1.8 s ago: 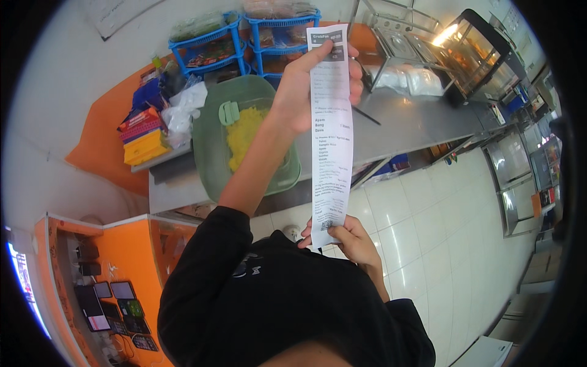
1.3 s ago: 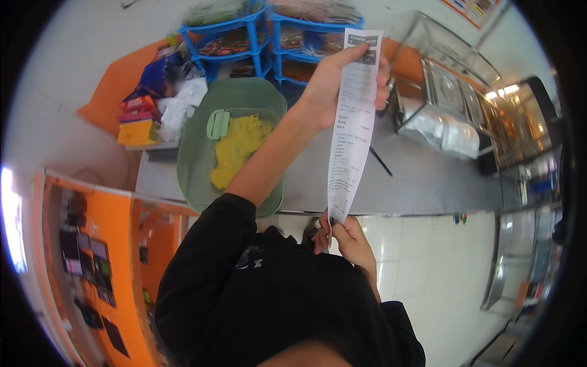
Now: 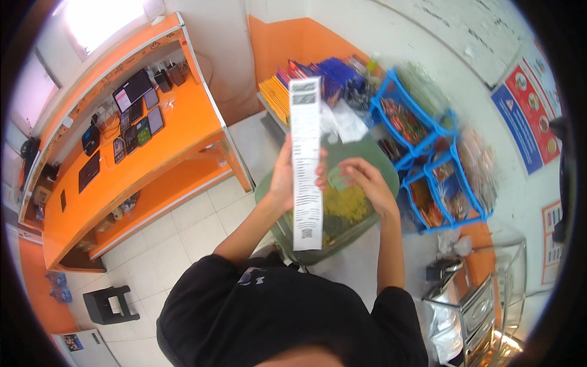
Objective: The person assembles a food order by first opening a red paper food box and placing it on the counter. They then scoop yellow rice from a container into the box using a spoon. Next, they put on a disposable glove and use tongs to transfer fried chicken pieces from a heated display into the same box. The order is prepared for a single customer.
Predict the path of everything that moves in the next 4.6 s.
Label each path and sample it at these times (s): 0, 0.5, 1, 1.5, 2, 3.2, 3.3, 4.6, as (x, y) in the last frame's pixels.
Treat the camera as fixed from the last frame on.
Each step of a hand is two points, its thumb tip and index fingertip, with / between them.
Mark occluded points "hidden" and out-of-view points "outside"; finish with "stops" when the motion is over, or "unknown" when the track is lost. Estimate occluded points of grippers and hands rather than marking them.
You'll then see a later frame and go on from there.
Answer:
long white paper receipt: (306, 163) (246, 133) (255, 138) (252, 156) (261, 134) (323, 73) (339, 85) (350, 307)
red paper food box: hidden hidden hidden hidden (304, 80) (353, 110) (359, 126) (397, 292)
red paper food box: hidden hidden hidden hidden (296, 84) (353, 127) (356, 142) (417, 269)
left hand: (284, 133)/(323, 154) (224, 117)/(246, 115) (242, 110)/(260, 116) (244, 128)/(259, 134) (241, 113)/(264, 117) (327, 117)/(323, 106) (339, 134)/(337, 122) (388, 279)/(384, 271)
right hand: (348, 172)/(341, 166) (304, 99)/(306, 99) (298, 97)/(303, 93) (292, 92)/(295, 93) (299, 102)/(302, 97) (396, 129)/(399, 122) (400, 148)/(403, 141) (387, 293)/(397, 280)

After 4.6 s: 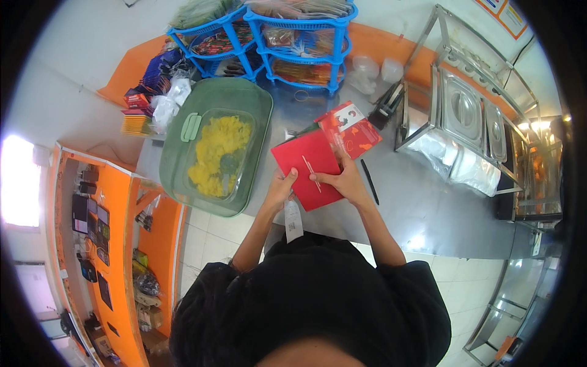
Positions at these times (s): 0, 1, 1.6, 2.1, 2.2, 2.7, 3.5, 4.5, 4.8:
long white paper receipt: (293, 218) (282, 169) (278, 158) (286, 143) (285, 139) hidden hidden (278, 165) (259, 203)
red paper food box: (307, 170) (314, 196) (314, 179) (313, 164) (311, 161) (317, 134) (310, 117) stops
red paper food box: (349, 129) (348, 132) (348, 132) (349, 129) (348, 128) (362, 103) (305, 180) (312, 183) (303, 176)
left hand: (300, 165)/(298, 160) (289, 185)/(284, 168) (277, 178)/(276, 165) (277, 166)/(280, 151) (276, 163)/(280, 146) (287, 138)/(286, 119) (298, 175)/(305, 157) (299, 189)/(283, 178) (270, 180)/(266, 176)
right hand: (312, 178)/(318, 157) (305, 204)/(301, 193) (352, 172)/(363, 164) (356, 135)/(365, 117) (350, 137)/(362, 110) (376, 103)/(380, 93) (308, 180)/(315, 158) (304, 204)/(313, 176) (338, 182)/(340, 169)

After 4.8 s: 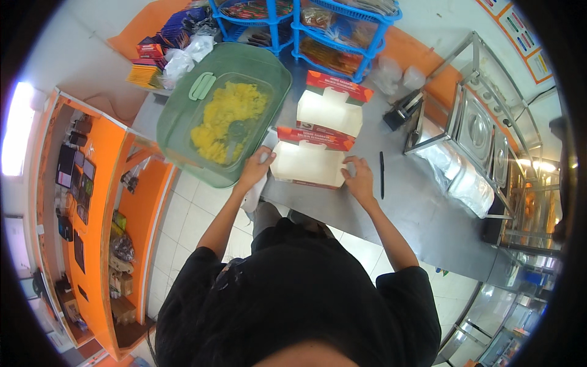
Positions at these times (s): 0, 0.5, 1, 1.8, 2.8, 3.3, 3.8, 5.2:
long white paper receipt: (259, 179) (269, 162) (268, 165) (265, 128) (244, 99) (226, 66) (225, 66) (219, 65)
red paper food box: (310, 160) (320, 144) stops
left hand: (276, 157)/(271, 153) (273, 140)/(270, 140) (260, 146)/(277, 134) (250, 78)/(273, 74) (233, 62)/(261, 61) (220, 46)/(245, 44) (218, 46)/(244, 43) (212, 46)/(236, 42)
right hand: (342, 172)/(347, 160) (352, 151)/(358, 152) (286, 193)/(289, 192) (277, 188)/(274, 188) (267, 145)/(265, 143) (357, 41)/(365, 22) (368, 48)/(369, 42) (372, 41)/(369, 35)

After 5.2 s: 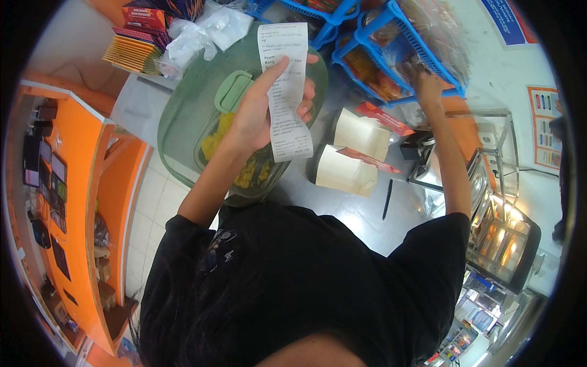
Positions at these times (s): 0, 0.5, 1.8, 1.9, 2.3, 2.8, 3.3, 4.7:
long white paper receipt: (286, 92) (289, 99) (287, 101) (288, 102) (299, 115) (299, 122) (333, 115) (342, 127)
small clear packet of brown condiment: hidden (382, 126) (348, 138) (348, 138) (348, 138) (344, 142) stops
small clear packet of brown condiment: hidden (387, 124) (360, 158) (374, 167) (332, 183) (323, 184) stops
left hand: (282, 58)/(315, 61) (288, 66)/(318, 69) (288, 73)/(309, 78) (289, 74)/(311, 81) (303, 88)/(322, 98) (303, 93)/(326, 104) (337, 140)/(335, 127) (335, 145)/(335, 138)
right hand: (419, 72)/(417, 64) (403, 119)/(404, 115) (381, 166)/(379, 162) (391, 179)/(389, 174) (342, 194)/(341, 188) (347, 137)/(344, 130) (346, 135)/(341, 130) (359, 135)/(356, 129)

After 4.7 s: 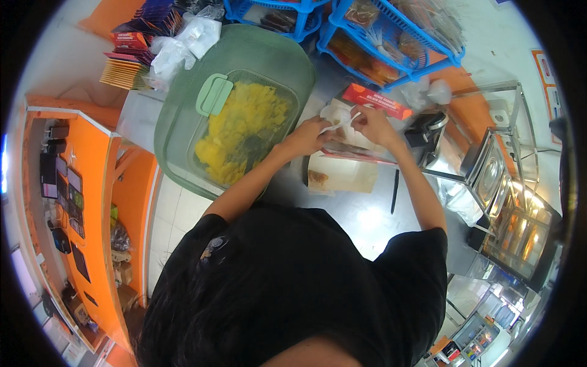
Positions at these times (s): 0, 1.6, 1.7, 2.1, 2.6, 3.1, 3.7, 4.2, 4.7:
long white paper receipt: (336, 117) (306, 142) (307, 143) (338, 180) (316, 196) (192, 209) (155, 202) (177, 189) (185, 193)
left hand: (329, 137)/(330, 129) (296, 77)/(340, 74) (303, 75)/(343, 68) (346, 84)/(400, 79) (312, 107)/(363, 94) (151, 156)/(199, 132) (150, 184)/(157, 185) (167, 165)/(178, 166) (177, 167)/(191, 166)
right hand: (355, 125)/(352, 118) (302, 198)/(292, 206) (305, 207)/(294, 217) (324, 241)/(306, 250) (315, 254)/(300, 262) (286, 251)/(276, 238) outside outside outside

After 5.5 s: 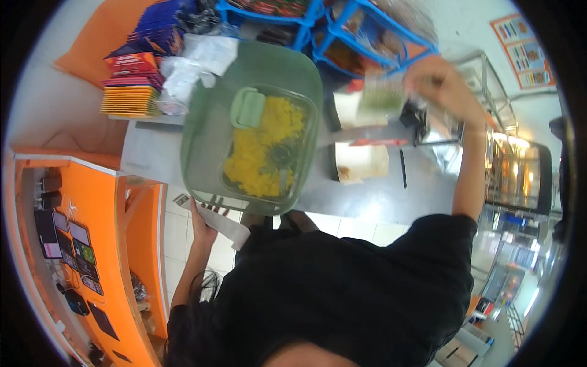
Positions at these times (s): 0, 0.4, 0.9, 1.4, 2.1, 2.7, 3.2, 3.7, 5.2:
long white paper receipt: (215, 220) (213, 215) (210, 212) (211, 224) (220, 227) (191, 76) (170, 108) (173, 89) (171, 87)
green mesh food cover: (252, 127) (255, 130) (253, 131) (257, 137) (276, 151) (331, 35) (345, 39) (346, 42) (349, 54)
clear packet of green sauce: (381, 97) (356, 170) (348, 170) stops
clear packet of green sauce: (383, 99) (368, 170) (411, 147) (346, 123) hidden hidden hidden hidden hidden
metal rice scoop: (283, 165) (283, 165) (283, 165) (283, 165) (283, 165) (283, 152) (265, 121) (271, 162) (273, 177)
left hand: (189, 197)/(208, 191) (185, 196)/(197, 189) (185, 197)/(192, 190) (193, 207)/(199, 199) (216, 201)/(207, 201) (228, 43)/(243, 13) (226, 2)/outside outside outside
right hand: (408, 78)/(405, 75) (370, 170)/(368, 168) (387, 134)/(386, 127) (340, 126)/(338, 120) (341, 154)/(338, 157) (286, 161)/(294, 157) (274, 135)/(274, 132) (281, 176)/(281, 174) (292, 178)/(292, 179)

